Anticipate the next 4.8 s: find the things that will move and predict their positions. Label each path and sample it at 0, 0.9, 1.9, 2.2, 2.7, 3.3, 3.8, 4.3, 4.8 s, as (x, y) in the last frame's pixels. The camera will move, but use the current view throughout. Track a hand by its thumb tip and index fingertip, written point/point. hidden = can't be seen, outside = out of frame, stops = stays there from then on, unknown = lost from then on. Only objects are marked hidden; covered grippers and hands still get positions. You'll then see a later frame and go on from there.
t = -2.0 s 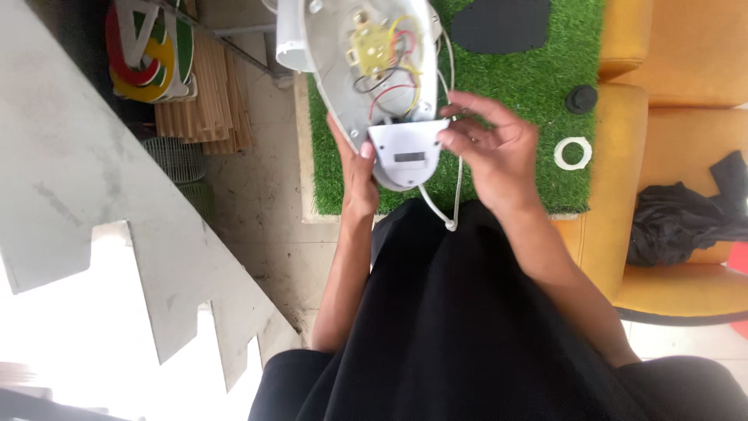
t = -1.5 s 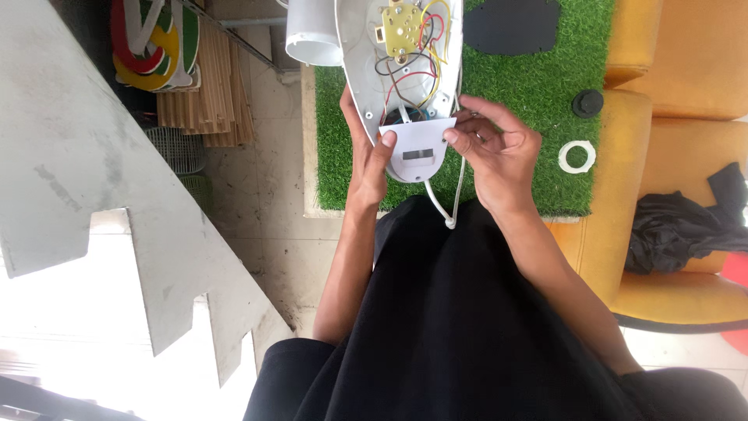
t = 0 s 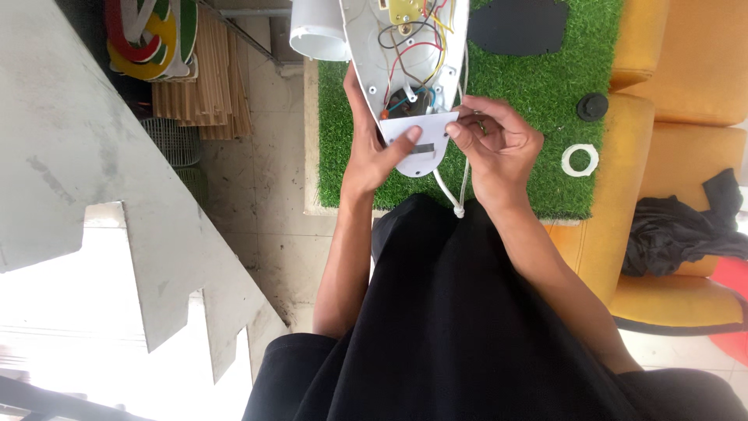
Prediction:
white fan body with motor and cord: (409, 61) (387, 55) (409, 59) (410, 58) (419, 52) (426, 57) (430, 57) (434, 56) (437, 55)
small metal screw: hidden hidden (448, 124) (446, 124) (454, 121) (457, 125) (459, 126) stops
left hand: (415, 130)/(359, 54) (406, 114)/(344, 58) (428, 126)/(363, 71) (430, 126)/(365, 71) (436, 124)/(373, 67) (440, 127)/(377, 69) (442, 129)/(381, 70) stops
right hand: (449, 128)/(463, 100) (471, 125)/(466, 110) (450, 133)/(452, 119) (449, 132)/(453, 119) (458, 127)/(461, 116) (455, 129)/(469, 122) (455, 136)/(467, 120) (457, 134)/(464, 120) (458, 134)/(472, 124)

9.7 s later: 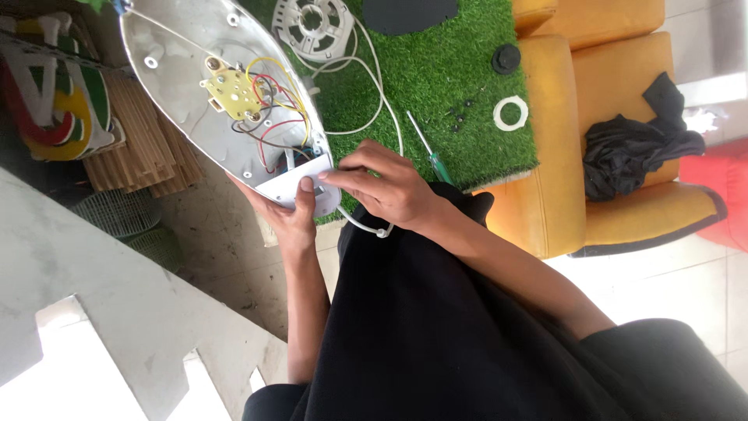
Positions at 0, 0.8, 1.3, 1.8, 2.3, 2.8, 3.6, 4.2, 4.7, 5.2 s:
white fan body with motor and cord: (240, 105) (249, 118) (250, 129) (282, 137) (283, 135) (281, 134) (285, 134) (293, 148) (290, 147) (275, 162)
green-handled screwdriver: (429, 150) (422, 166) (419, 175) (405, 218) (408, 216) (402, 222) (402, 222) (408, 236) (407, 233) (403, 228)
small metal screw: (319, 187) (322, 167) (322, 162) (345, 167) (349, 170) (344, 175) (344, 174) (350, 182) (347, 181) hidden
left hand: (312, 181)/(229, 156) (308, 170)/(223, 155) (306, 167)/(264, 153) (340, 172)/(286, 159) (344, 172)/(290, 160) (341, 171)/(284, 158) (343, 177)/(290, 160) (348, 187)/(295, 171) (348, 185)/(295, 170) (349, 185)/(325, 173)
right hand: (336, 185)/(323, 176) (419, 173)/(423, 154) (428, 189)/(421, 166) (421, 234)/(406, 207) (425, 233)/(410, 207) (424, 239)/(405, 210) (421, 238)/(404, 210) (429, 231)/(409, 215) (429, 252)/(421, 210) (421, 255)/(421, 235)

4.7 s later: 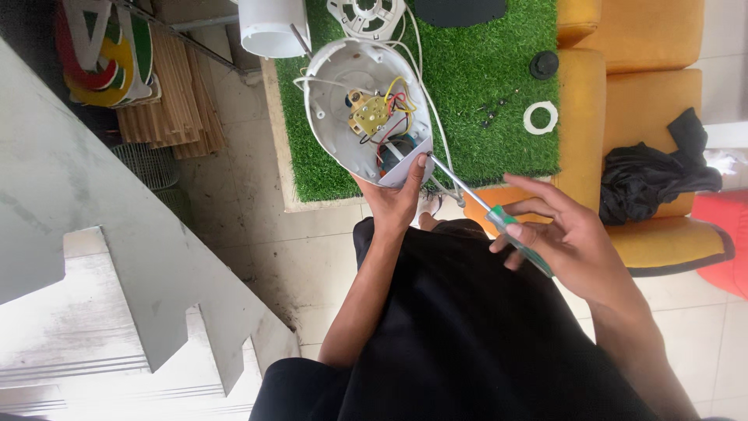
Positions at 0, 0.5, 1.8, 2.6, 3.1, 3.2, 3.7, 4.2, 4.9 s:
white fan body with motor and cord: (369, 115) (352, 128) (448, 131) (448, 120) (449, 121) (449, 120) (456, 120) (439, 97) (251, 96)
green-handled screwdriver: (491, 212) (496, 206) (531, 211) (533, 206) (528, 212) (529, 213) (531, 211) (535, 205) (528, 165)
small metal screw: (430, 154) hidden hidden hidden hidden hidden hidden hidden (323, 133)
left hand: (423, 160)/(368, 139) (424, 160)/(397, 146) (469, 171)/(421, 143) (466, 166)/(416, 136) (466, 168)/(417, 136) (467, 168)/(417, 136) (467, 168)/(421, 136) (458, 158)/(405, 121) (310, 141)/(283, 114)
right hand: (509, 234)/(501, 193) (506, 235)/(511, 214) (557, 231)/(566, 213) (550, 231)/(566, 220) (539, 237)/(557, 221) (539, 237)/(557, 222) (546, 230)/(549, 222) (558, 228)/(560, 221) (499, 196)/(495, 187)

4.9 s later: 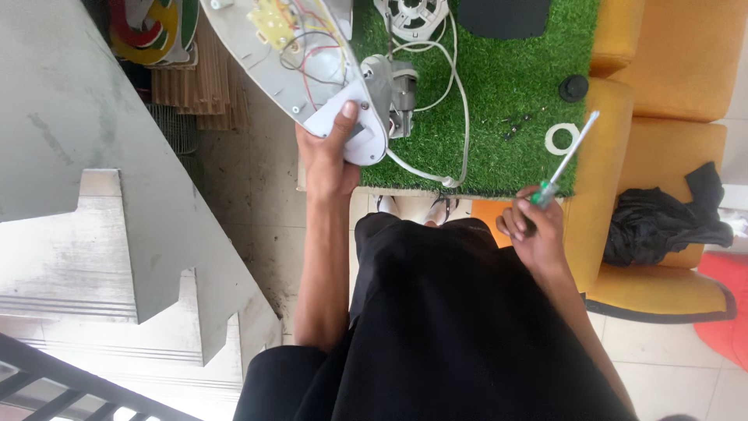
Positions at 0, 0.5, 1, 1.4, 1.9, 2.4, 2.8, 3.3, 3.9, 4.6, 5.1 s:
white fan body with motor and cord: (306, 56) (342, 60) (345, 63) (349, 55) (373, 98) (389, 91) (387, 83) (411, 79) (388, 71) (409, 72) (410, 73)
green-handled screwdriver: (554, 178) (449, 158) (475, 162) (499, 160) (557, 152) (572, 139) (639, 161) (581, 164) (519, 127) (598, 217) (602, 233)
small metal screw: (365, 105) (408, 84) (391, 78) (382, 58) hidden hidden hidden hidden hidden hidden hidden
left hand: (353, 108)/(330, 82) (387, 92)/(382, 71) (372, 86)/(383, 80) (365, 67)/(382, 65) (349, 96)/(381, 92) (344, 100)/(380, 98) (338, 101)/(383, 102) (405, 117)/(408, 115) (461, 156)/(456, 124) (489, 179)/(482, 142) (495, 185)/(490, 150)
right hand: (520, 204)/(518, 196) (439, 177)/(439, 166) (462, 177)/(458, 175) (480, 174)/(477, 175) (520, 178)/(525, 174) (541, 163)/(548, 155) (564, 162)/(571, 151) (511, 172)/(517, 163) (503, 179)/(527, 145) (620, 250)/(632, 205) (618, 277)/(623, 223)

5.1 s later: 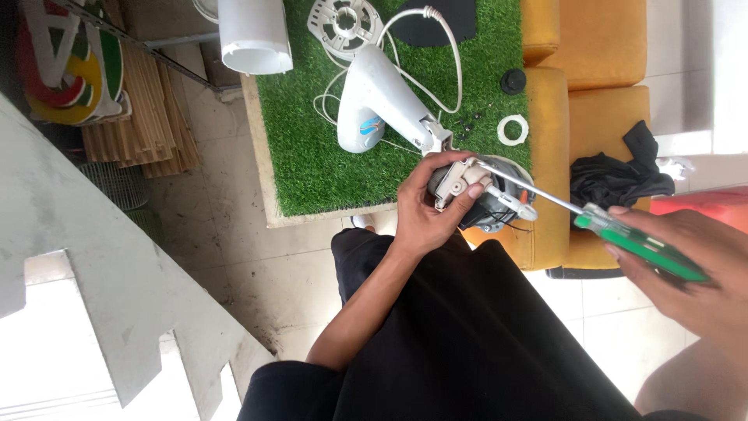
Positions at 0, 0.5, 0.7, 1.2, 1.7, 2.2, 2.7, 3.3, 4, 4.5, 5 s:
white fan body with motor and cord: (374, 91) (376, 88) (377, 87) (378, 87) (378, 87) (385, 92) (411, 92) (414, 88) (343, 91) stops
green-handled screwdriver: (587, 215) (583, 211) (583, 211) (588, 208) (592, 200) (599, 194) (641, 199) (585, 196) (500, 189) (496, 184) (492, 184)
left hand: (480, 187)/(467, 155) (482, 185)/(468, 151) (482, 185)/(469, 150) (493, 180)/(477, 146) (501, 175)/(483, 143) (502, 173)/(486, 141) (531, 180)/(515, 152) (525, 172)/(506, 147) (458, 168)/(439, 149) stops
right hand: (608, 252)/(605, 203) (610, 243)/(611, 202) (608, 246)/(611, 204) (612, 235)/(613, 202) (629, 230)/(628, 192) (631, 217)/(649, 202) (675, 220)/(698, 200) (628, 210)/(618, 200) (527, 203)/(515, 197) (517, 196)/(509, 188) (503, 201)/(497, 188)

